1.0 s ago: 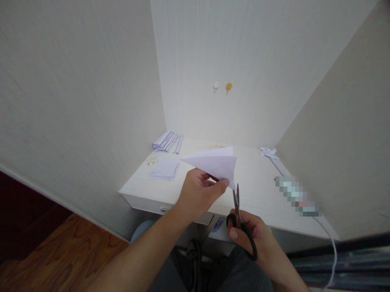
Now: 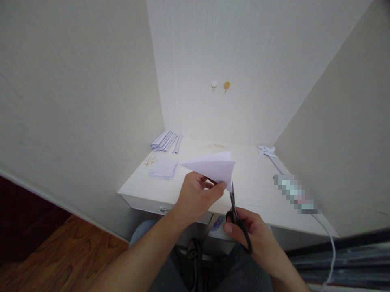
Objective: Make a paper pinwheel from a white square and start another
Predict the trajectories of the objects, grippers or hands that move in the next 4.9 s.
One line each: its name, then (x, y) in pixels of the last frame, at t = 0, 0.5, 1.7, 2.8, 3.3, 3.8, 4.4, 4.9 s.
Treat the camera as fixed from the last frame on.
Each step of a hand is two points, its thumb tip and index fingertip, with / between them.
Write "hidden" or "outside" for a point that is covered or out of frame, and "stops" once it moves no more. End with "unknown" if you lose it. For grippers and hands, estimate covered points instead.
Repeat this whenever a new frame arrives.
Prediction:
folded white paper square: (214, 168) (211, 166) (207, 167) (207, 171) (206, 172) (199, 174) (200, 176) (205, 179)
black-handled scissors: (234, 210) (233, 209) (233, 209) (229, 209) (228, 208) (233, 185) (230, 185) (229, 185)
left hand: (228, 185)/(228, 183) (226, 179)/(224, 185) (225, 179)/(220, 194) (216, 181)/(214, 189) (215, 182)/(213, 187) (207, 180)/(205, 186) (206, 180)/(207, 190) (208, 181)/(206, 192)
right hand: (221, 225)/(232, 231) (221, 225)/(231, 231) (219, 224)/(231, 232) (214, 218)/(224, 227) (214, 219)/(228, 228) (229, 192)/(237, 196) (227, 190)/(235, 190) (228, 191)/(235, 190)

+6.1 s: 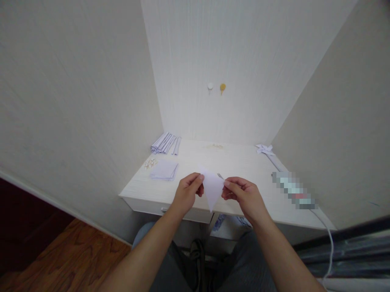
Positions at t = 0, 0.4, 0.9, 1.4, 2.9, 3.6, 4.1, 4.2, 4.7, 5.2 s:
folded white paper square: (212, 187) (213, 179) (210, 157) (211, 157) (214, 157) (215, 161) (216, 163) (216, 163) (215, 161) (217, 154)
left hand: (206, 176)/(204, 187) (206, 166)/(204, 171) (206, 149)/(204, 152) (208, 148)/(206, 153) (211, 156)/(211, 155) (210, 157)/(213, 156) (211, 159)/(214, 158) (211, 159)/(214, 158) (212, 156)/(213, 154) (215, 157)/(213, 158)
right hand: (224, 182)/(223, 183) (222, 174)/(223, 175) (215, 155)/(216, 158) (214, 159)/(213, 158) (216, 158)/(216, 157) (219, 159)/(218, 156) (216, 158)/(215, 159) (215, 159)/(215, 159) (216, 159)/(216, 158) (219, 154)/(220, 154)

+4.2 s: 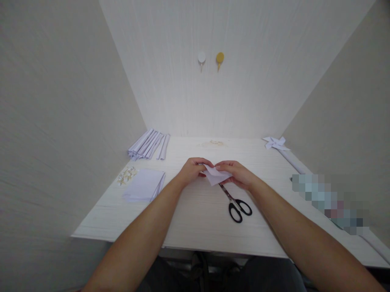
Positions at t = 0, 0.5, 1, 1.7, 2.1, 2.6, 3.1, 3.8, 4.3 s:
folded white paper square: (216, 175) (215, 171) (217, 161) (215, 159) (216, 159) (216, 156) (215, 157) stops
left hand: (209, 169)/(213, 166) (209, 164)/(210, 160) (213, 165)/(211, 166) (210, 162)/(208, 166) (212, 163)/(208, 165) (211, 160)/(210, 160) (210, 160)/(209, 163) (209, 157)/(209, 159) (209, 157)/(209, 163)
right hand: (214, 169)/(213, 168) (215, 169)/(216, 166) (219, 161)/(221, 159) (218, 159)/(220, 160) stops

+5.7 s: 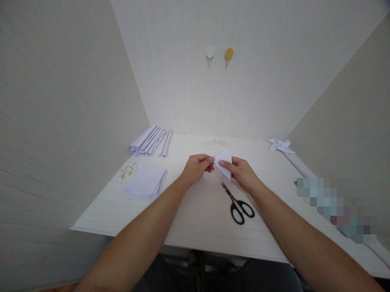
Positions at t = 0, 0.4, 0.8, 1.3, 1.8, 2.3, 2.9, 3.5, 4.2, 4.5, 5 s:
folded white paper square: (224, 161) (225, 161) (226, 161) (224, 158) (223, 158) (222, 163) (224, 170) (224, 170) (216, 155) (213, 153) (211, 151)
left hand: (215, 158)/(214, 166) (216, 160)/(215, 164) (217, 161)/(215, 163) (215, 161)/(213, 163) (217, 162)/(214, 164) (217, 164)/(214, 168) (218, 168)/(216, 171) (217, 167)/(214, 170) (209, 156)/(207, 160) (207, 154)/(205, 158) (205, 153)/(202, 158)
right hand: (219, 162)/(218, 163) (221, 158)/(221, 164) (226, 154)/(223, 163) (219, 163)/(219, 164) (219, 163)/(219, 164) (221, 160)/(222, 163) (227, 155)/(230, 160) (228, 153)/(230, 162) (220, 162)/(220, 168) (218, 163)/(220, 168) (217, 166)/(220, 168)

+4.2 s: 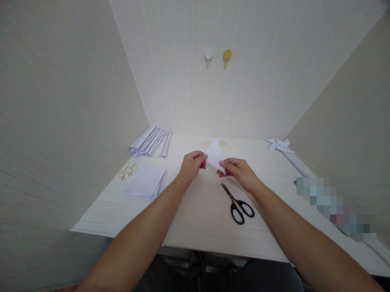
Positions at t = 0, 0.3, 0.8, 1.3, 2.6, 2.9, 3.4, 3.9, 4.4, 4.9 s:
folded white paper square: (215, 156) (212, 153) (210, 152) (217, 161) (219, 170) (220, 171) (220, 172) (219, 174) (217, 161) (218, 166)
left hand: (209, 156)/(207, 161) (206, 155)/(204, 159) (205, 153)/(202, 159) (212, 161)/(208, 164) (214, 166)/(211, 169) (214, 166)/(211, 170) (215, 168)/(212, 171) (215, 169)/(211, 172) (210, 161)/(207, 164) (209, 160)/(209, 151)
right hand: (219, 162)/(219, 169) (218, 164)/(219, 168) (217, 166)/(219, 168) (220, 161)/(220, 166) (224, 159)/(226, 163) (224, 158)/(226, 163) (226, 157)/(227, 163) (227, 157)/(229, 163) (221, 162)/(223, 168) (222, 164)/(222, 169)

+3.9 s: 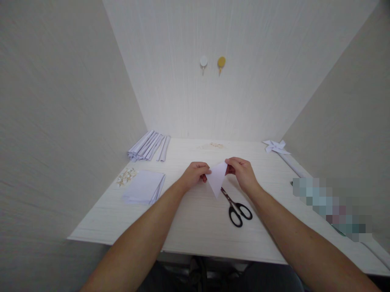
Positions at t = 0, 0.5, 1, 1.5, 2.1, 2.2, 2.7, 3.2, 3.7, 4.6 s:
folded white paper square: (216, 177) (213, 165) (215, 169) (219, 170) (214, 172) (215, 171) (221, 167) (216, 163) (216, 165) (193, 206)
black-handled scissors: (233, 204) (233, 204) (233, 204) (233, 204) (233, 204) (233, 204) (233, 204) (233, 204) (233, 204) (235, 221)
left hand: (212, 172)/(209, 175) (207, 164)/(205, 168) (206, 163)/(206, 154) (210, 164)/(205, 163) (210, 162)/(205, 161) (211, 163)/(206, 163) (217, 172)/(215, 166) (209, 167)/(207, 169) (208, 168)/(210, 162) (186, 209)/(185, 211)
right hand: (224, 160)/(226, 166) (218, 165)/(220, 171) (219, 167)/(219, 172) (218, 166)/(216, 174) (215, 172)/(214, 172) (215, 171)/(214, 171) (217, 166)/(218, 170) (218, 166)/(219, 167) (218, 167)/(223, 170) (239, 231)/(241, 225)

